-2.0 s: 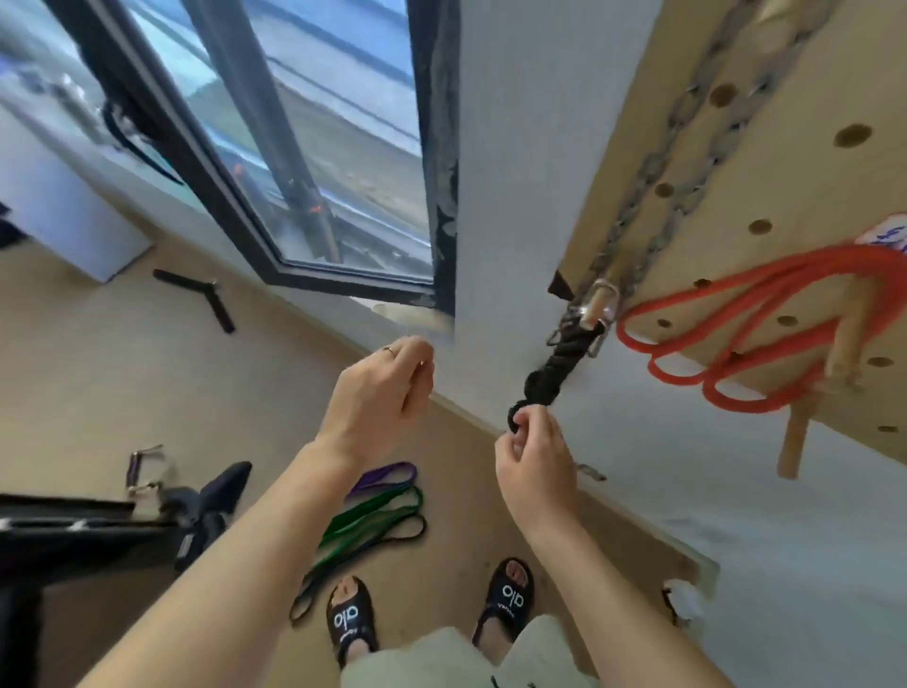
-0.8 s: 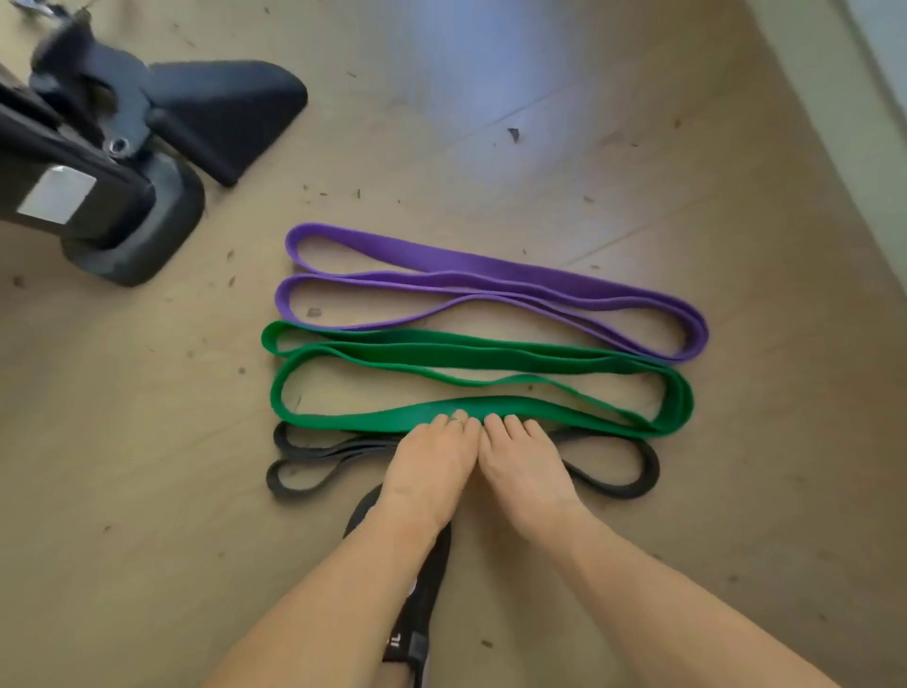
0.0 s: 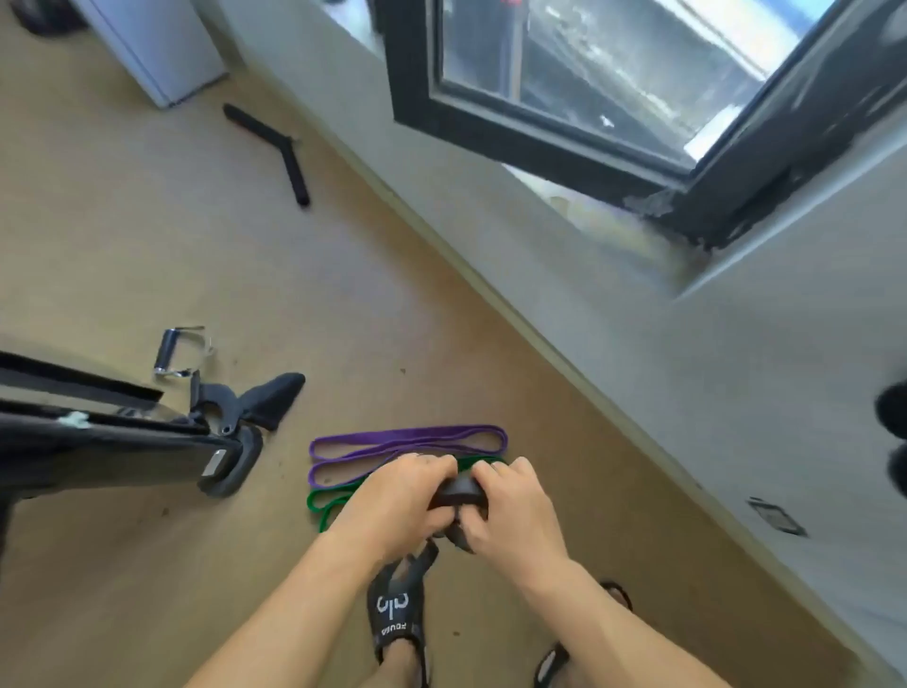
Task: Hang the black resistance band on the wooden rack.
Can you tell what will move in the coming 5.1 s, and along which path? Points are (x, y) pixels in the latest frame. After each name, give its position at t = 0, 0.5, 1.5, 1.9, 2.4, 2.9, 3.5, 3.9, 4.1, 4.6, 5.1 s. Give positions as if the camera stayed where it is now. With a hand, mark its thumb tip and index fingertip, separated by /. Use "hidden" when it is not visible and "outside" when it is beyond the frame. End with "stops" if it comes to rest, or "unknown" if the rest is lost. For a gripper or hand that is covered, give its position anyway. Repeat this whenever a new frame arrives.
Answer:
black resistance band: (459, 491) outside hidden hidden hidden hidden hidden hidden hidden hidden hidden
left hand: (455, 506)/(449, 489) outside unknown
right hand: (466, 504)/(473, 499) outside unknown

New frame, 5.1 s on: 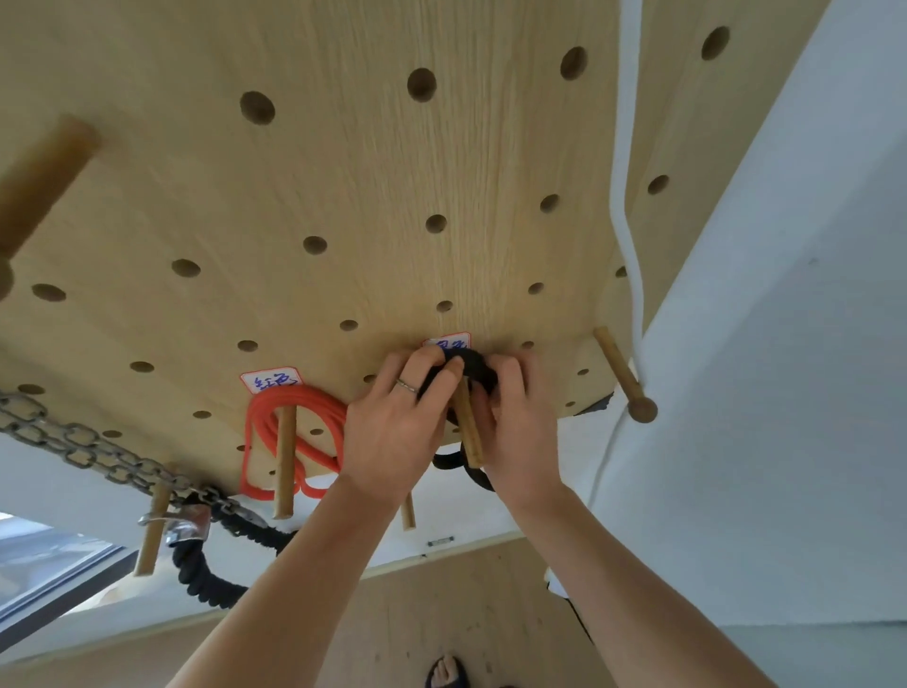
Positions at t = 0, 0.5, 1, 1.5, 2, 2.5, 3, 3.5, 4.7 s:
black resistance band: (469, 362) (468, 361) (461, 361) (491, 369) (494, 368) (492, 383) (486, 387) (492, 385) (481, 366)
left hand: (428, 378)/(448, 356) (425, 379)/(434, 371) (436, 417)/(398, 391) (445, 395)/(472, 355) (454, 389)/(472, 359) (447, 384)/(472, 356) (442, 398)/(476, 361) stops
right hand: (477, 379)/(487, 371) (493, 379)/(492, 379) (488, 378)/(495, 375) (498, 399)/(519, 376) (497, 432)/(525, 383) (486, 433)/(508, 425) (469, 429)/(476, 431) (487, 420)/(508, 404) (463, 420)/(507, 399)

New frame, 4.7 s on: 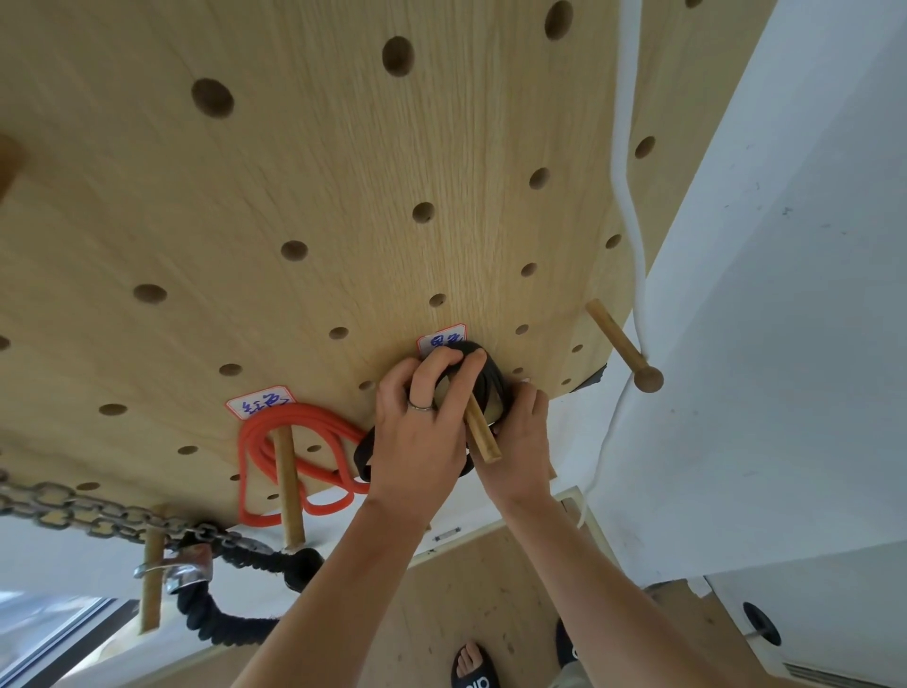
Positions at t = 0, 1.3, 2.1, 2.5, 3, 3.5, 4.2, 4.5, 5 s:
black resistance band: (476, 356) (459, 354) stops
left hand: (442, 394)/(467, 352) (426, 416)/(415, 381) (423, 426)/(409, 435) (433, 424)/(422, 432) (431, 427)/(413, 423) (440, 421)/(430, 431) (446, 422)/(441, 435) (409, 449)/(425, 438) (430, 502)/(434, 451)
right hand: (464, 413)/(504, 385) (460, 409)/(509, 379) (433, 439)/(449, 429) (441, 446)/(446, 434) (439, 435)/(446, 434) (448, 436)/(446, 426) (443, 436)/(447, 427) (440, 433)/(454, 420) (447, 431)/(455, 423)

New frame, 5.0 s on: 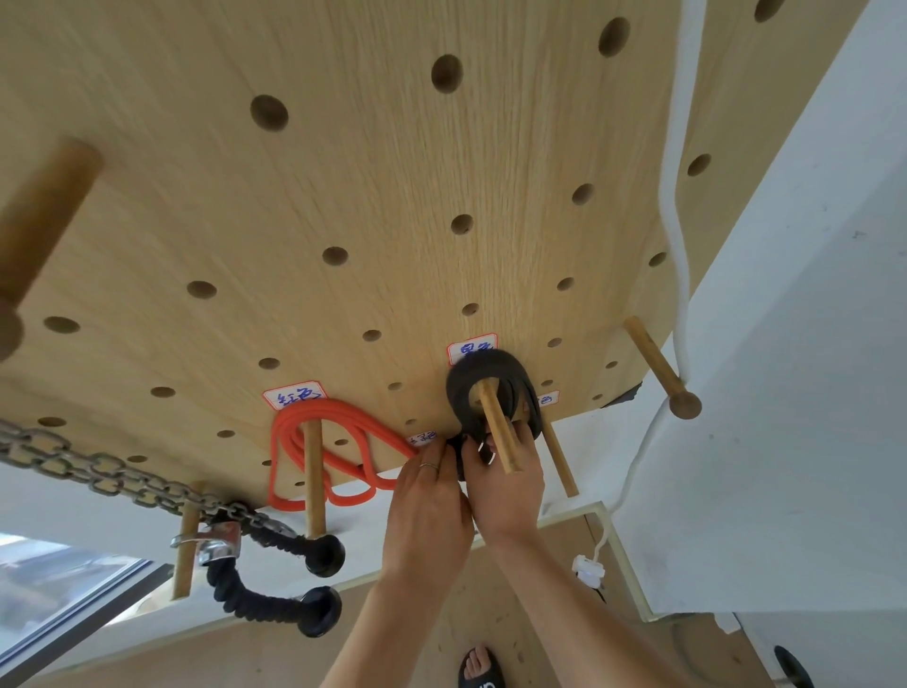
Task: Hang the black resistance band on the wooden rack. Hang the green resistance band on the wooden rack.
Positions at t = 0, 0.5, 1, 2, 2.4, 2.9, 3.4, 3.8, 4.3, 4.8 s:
left hand: (449, 505)/(457, 456) (435, 468)/(441, 452) (453, 427)/(431, 429) (466, 410)/(448, 371) (462, 420)/(462, 356) (466, 406)/(463, 355) (452, 420)/(442, 360) (429, 524)/(429, 479) outside outside
right hand: (471, 436)/(480, 430) (468, 440)/(479, 434) (452, 453)/(471, 436) (528, 404)/(526, 385) (508, 393)/(518, 389) (496, 395)/(517, 396) (481, 413)/(525, 377) (499, 518)/(513, 497) outside outside

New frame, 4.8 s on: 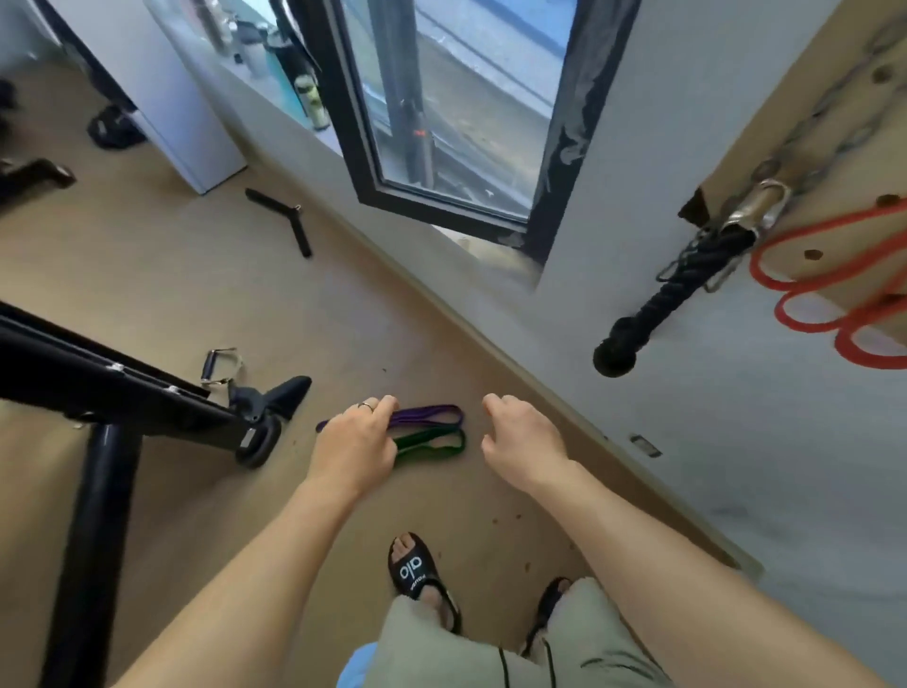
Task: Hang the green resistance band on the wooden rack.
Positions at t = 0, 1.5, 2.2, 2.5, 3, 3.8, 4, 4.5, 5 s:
green resistance band: (419, 443) (397, 448) (494, 377) (643, 364) outside (906, 387) outside outside outside
left hand: (386, 435)/(396, 410) (383, 455)/(386, 444) (485, 401)/(472, 377) (634, 398)/(613, 365) (871, 429)/(872, 407) (892, 397)/(903, 374) (893, 401)/(901, 373) (899, 385)/outside outside
right hand: (491, 428)/(486, 411) (404, 446)/(402, 439) (511, 393)/(518, 378) (656, 391)/(674, 380) outside outside outside outside outside

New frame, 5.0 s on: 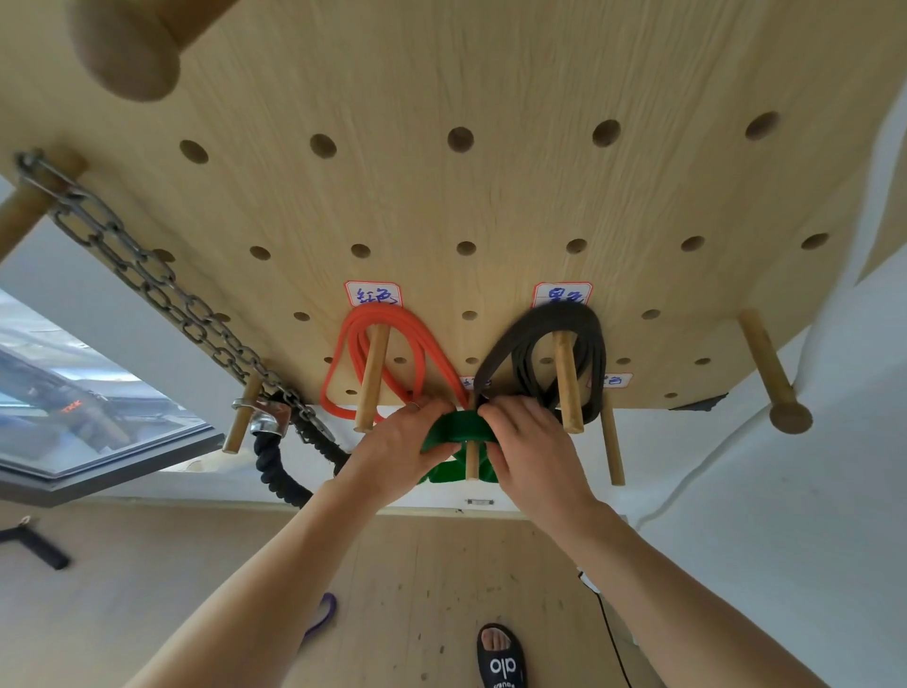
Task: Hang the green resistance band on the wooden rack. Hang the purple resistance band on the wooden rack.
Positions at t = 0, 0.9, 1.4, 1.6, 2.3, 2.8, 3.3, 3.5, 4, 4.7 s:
green resistance band: (465, 427) (462, 422) (467, 420) (484, 421) (492, 429) (442, 443) hidden hidden hidden hidden
purple resistance band: (322, 614) (322, 614) (322, 614) (322, 614) (322, 614) (322, 614) (322, 614) (322, 614) (280, 655) (228, 643)
left hand: (455, 440)/(453, 411) (461, 432)/(455, 404) (466, 434)/(459, 402) (472, 426)/(458, 409) (474, 407)/(463, 407) (213, 628)/(204, 625) outside outside (261, 684)/(251, 655) (216, 670)/(206, 664)
right hand: (492, 444)/(485, 416) (485, 452)/(482, 413) (490, 447)/(486, 410) (530, 436)/(529, 434) (541, 415)/(544, 430) (299, 610)/(294, 607) outside/(195, 668) (249, 685)/(231, 648) (289, 644)/(278, 644) (227, 643)/(227, 631)

